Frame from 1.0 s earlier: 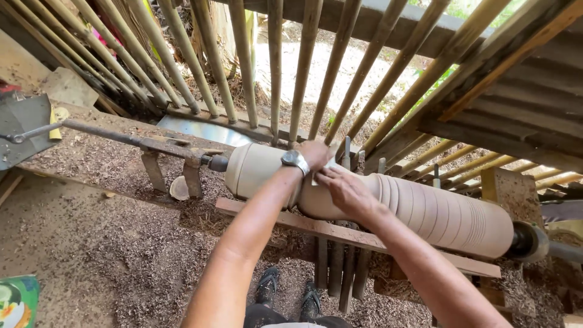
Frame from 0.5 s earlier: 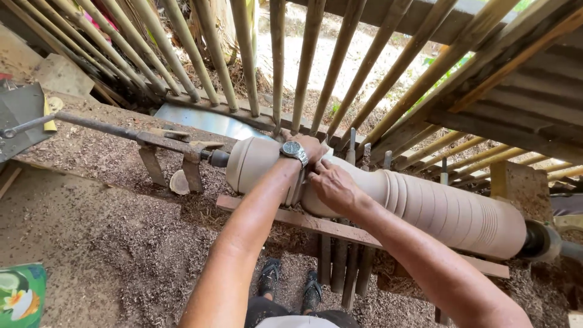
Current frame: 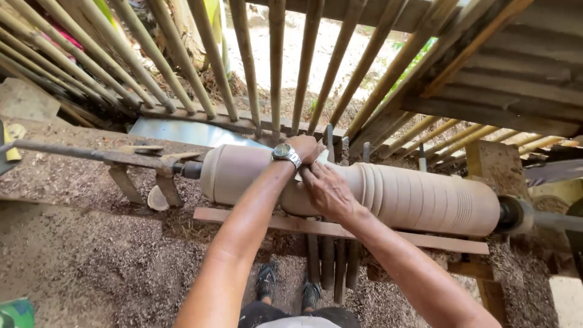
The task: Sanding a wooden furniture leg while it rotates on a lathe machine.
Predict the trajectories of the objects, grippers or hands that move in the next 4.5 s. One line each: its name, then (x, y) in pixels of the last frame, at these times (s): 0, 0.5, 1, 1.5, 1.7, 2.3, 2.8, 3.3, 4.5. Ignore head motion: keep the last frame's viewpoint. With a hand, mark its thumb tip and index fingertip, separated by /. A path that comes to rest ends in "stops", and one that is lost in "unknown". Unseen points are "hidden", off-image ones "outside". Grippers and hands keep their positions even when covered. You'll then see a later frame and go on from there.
pale strip of sandpaper: (320, 159) (356, 169) (372, 166) (286, 137) (267, 138) (271, 148) (259, 113) (239, 120) (276, 152)
left hand: (324, 149)/(311, 153) (359, 157)/(344, 159) (370, 158)/(361, 162) (296, 109)/(285, 130) (271, 105)/(257, 131) (280, 125)/(271, 141) (238, 139)/(237, 141) (250, 117)/(250, 122) (288, 139)/(279, 145)
right hand: (308, 183)/(305, 172) (347, 193)/(344, 174) (362, 201)/(354, 184) (289, 171)/(285, 155) (265, 148)/(263, 142) (280, 155)/(281, 137) (290, 129)/(288, 131) (241, 169)/(237, 153) (237, 201)/(261, 160)

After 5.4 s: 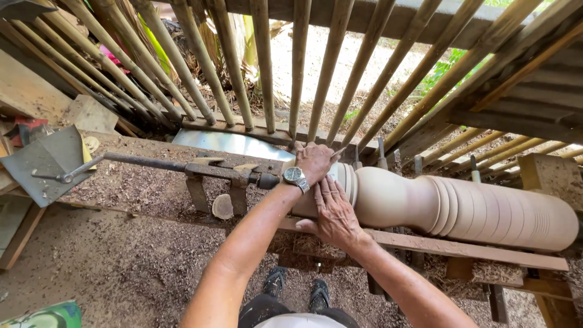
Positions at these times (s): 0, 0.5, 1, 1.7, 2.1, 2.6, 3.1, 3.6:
pale strip of sandpaper: (335, 171) (319, 170) (307, 164) (308, 164) (323, 167) (335, 169) (352, 148) (350, 164)
left hand: (340, 156)/(327, 160) (327, 158)/(316, 163) (315, 150)/(303, 161) (317, 148)/(300, 165) (329, 155)/(316, 162) (341, 157)/(327, 163) (353, 125)/(342, 142) (360, 144)/(348, 155)
right hand: (296, 226)/(320, 179) (284, 228)/(306, 181) (271, 225)/(292, 175) (272, 225)/(293, 176) (284, 223)/(309, 175) (296, 222)/(323, 176) (365, 183)/(376, 168) (343, 201)/(357, 174)

